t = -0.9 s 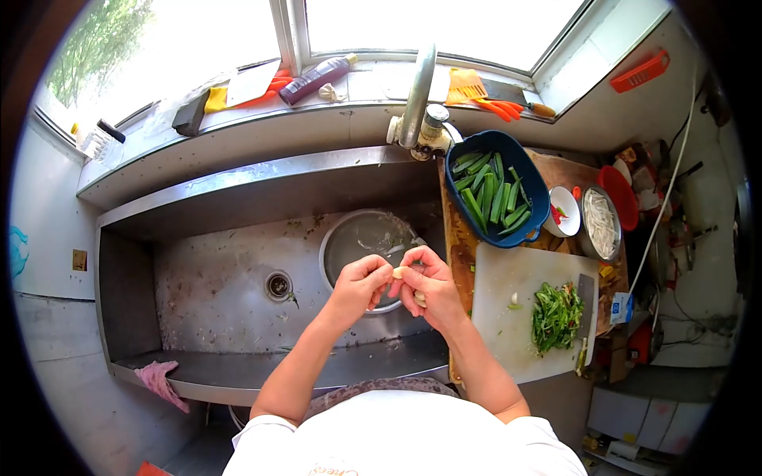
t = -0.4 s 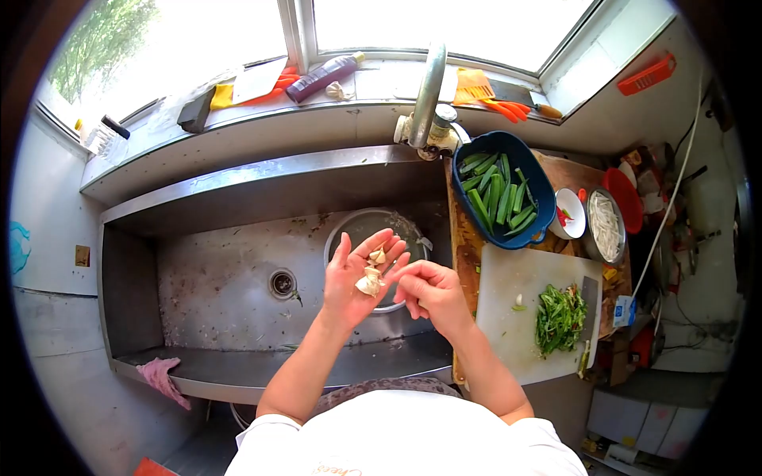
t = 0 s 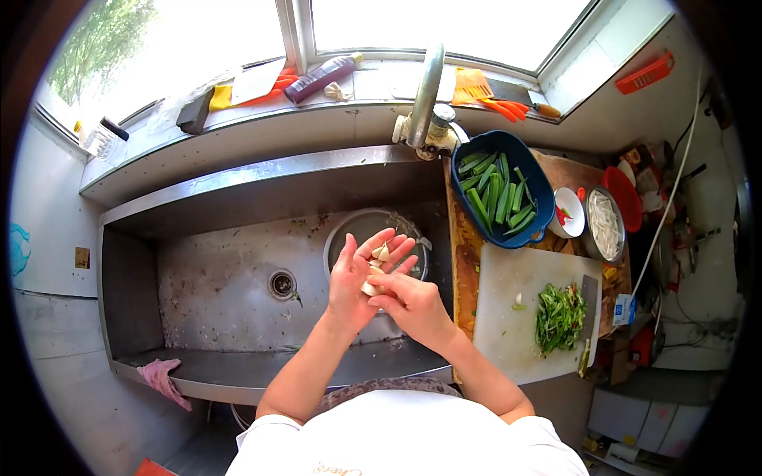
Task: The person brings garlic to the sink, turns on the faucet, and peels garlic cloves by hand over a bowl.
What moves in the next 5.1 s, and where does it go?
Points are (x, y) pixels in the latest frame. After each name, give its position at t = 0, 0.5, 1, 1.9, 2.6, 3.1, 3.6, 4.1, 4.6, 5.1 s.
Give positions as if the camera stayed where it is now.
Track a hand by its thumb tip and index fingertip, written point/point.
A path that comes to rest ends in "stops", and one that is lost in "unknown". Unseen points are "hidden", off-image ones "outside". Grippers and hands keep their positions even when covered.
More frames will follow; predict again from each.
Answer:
garlic clove with papery skin: (380, 252) (383, 262) (399, 266) (401, 276) (400, 275) (400, 276) (412, 271) (402, 275) (416, 270) (406, 290)
left hand: (347, 234)/(392, 231) (372, 244)/(401, 238) (383, 255)/(388, 256) (396, 285)/(396, 278) (388, 279)/(394, 277) (393, 275)/(391, 280) (386, 264)/(382, 266) (397, 271)/(393, 272) (390, 262)/(387, 268) (398, 288)/(400, 285)
right hand: (377, 293)/(376, 276) (394, 271)/(398, 260) (404, 261)/(401, 257) (408, 273)/(405, 275) (412, 267)/(406, 268) (400, 283)/(404, 267) (415, 276)/(409, 257) (408, 278)/(403, 259) (413, 277)/(409, 261) (407, 297)/(407, 287)

